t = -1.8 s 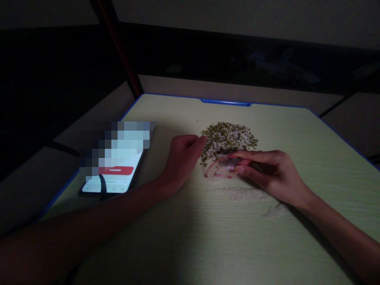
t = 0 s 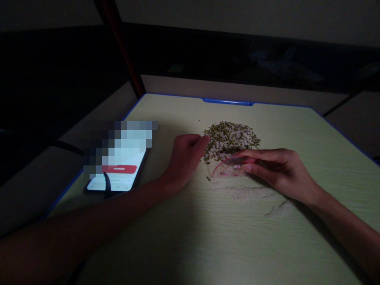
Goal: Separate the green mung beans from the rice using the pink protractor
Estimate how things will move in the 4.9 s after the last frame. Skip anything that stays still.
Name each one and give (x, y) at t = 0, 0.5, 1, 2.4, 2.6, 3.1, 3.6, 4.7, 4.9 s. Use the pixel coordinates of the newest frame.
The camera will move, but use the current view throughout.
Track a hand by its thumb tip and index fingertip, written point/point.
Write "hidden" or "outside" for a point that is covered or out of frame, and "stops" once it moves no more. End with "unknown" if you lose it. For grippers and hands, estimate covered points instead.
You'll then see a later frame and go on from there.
pink transparent protractor: (229, 167) (227, 170) (223, 170) (226, 159) (227, 161) (220, 161) (222, 172) (293, 165) (344, 193)
left hand: (210, 138)/(199, 157) (209, 137)/(198, 156) (209, 138)/(199, 157) (208, 137)/(199, 157) (209, 137)/(199, 158) (209, 137)/(200, 158) (210, 138)/(199, 158) (211, 138)/(199, 158) (219, 145)/(205, 163)
right hand: (242, 167)/(231, 156) (240, 170)/(228, 159) (236, 171)/(224, 160) (239, 162)/(232, 149) (240, 162)/(232, 152) (232, 164)/(223, 152) (234, 171)/(223, 161) (314, 171)/(321, 167) (365, 206)/outside

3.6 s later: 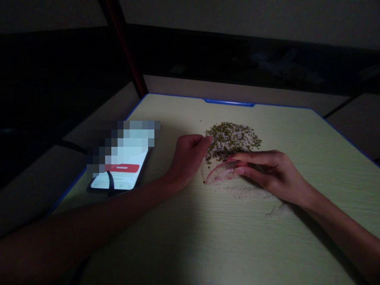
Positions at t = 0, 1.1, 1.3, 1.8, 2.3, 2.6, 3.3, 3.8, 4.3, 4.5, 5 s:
pink transparent protractor: (224, 172) (294, 166) (344, 194) (307, 194) (269, 198) (267, 196) (227, 203) (253, 206) (273, 217) (282, 223) (305, 241)
left hand: (212, 138)/(201, 158) (213, 138)/(201, 157) (221, 145)/(207, 163) (253, 262)/outside (199, 269)/outside (181, 242)/(150, 282) (177, 232)/(157, 271) (175, 234)/(159, 271) (177, 231)/(161, 265) (177, 229)/(161, 267) (179, 228)/(160, 269)
right hand: (236, 171)/(224, 161) (315, 172)/(322, 168) (365, 207)/outside (316, 201)/(340, 207) (280, 208)/(297, 209) (290, 213)/(294, 198) (237, 198)/(231, 202) (267, 207)/(261, 211) (289, 218)/(286, 225) (298, 224)/(294, 231) (324, 244)/(321, 254)

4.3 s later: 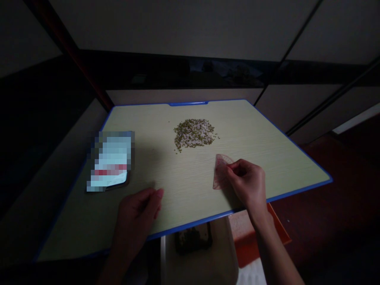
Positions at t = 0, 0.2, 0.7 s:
pink transparent protractor: (221, 171) (226, 173) (237, 178)
right hand: (228, 168)/(227, 173) (233, 170)/(232, 175) (243, 175)/(244, 180)

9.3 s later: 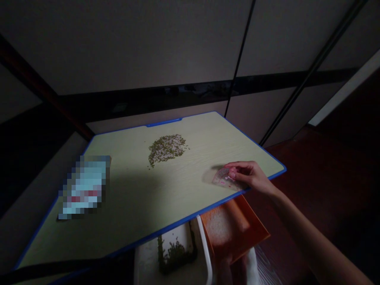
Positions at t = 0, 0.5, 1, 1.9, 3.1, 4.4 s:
pink transparent protractor: (224, 177) (223, 177) (219, 170) (167, 128) (145, 164) (146, 152)
right hand: (228, 176)/(222, 169) (227, 176)/(223, 170) (218, 165)/(216, 162) (167, 125)/(167, 123) (151, 156)/(146, 163) (153, 144)/(148, 149)

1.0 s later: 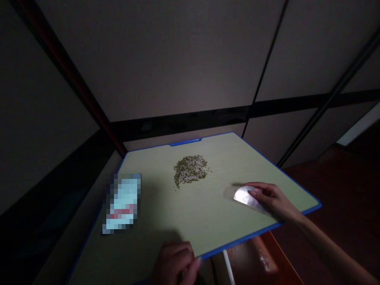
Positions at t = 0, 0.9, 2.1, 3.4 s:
pink transparent protractor: (248, 198) (192, 149) (173, 183) (173, 170)
left hand: (199, 262)/(200, 275) (204, 232)/(202, 233) (207, 233)/(204, 237) (212, 240)/(207, 241)
right hand: (247, 193)/(243, 188) (192, 146)/(192, 144) (179, 176)/(174, 181) (179, 163)/(175, 167)

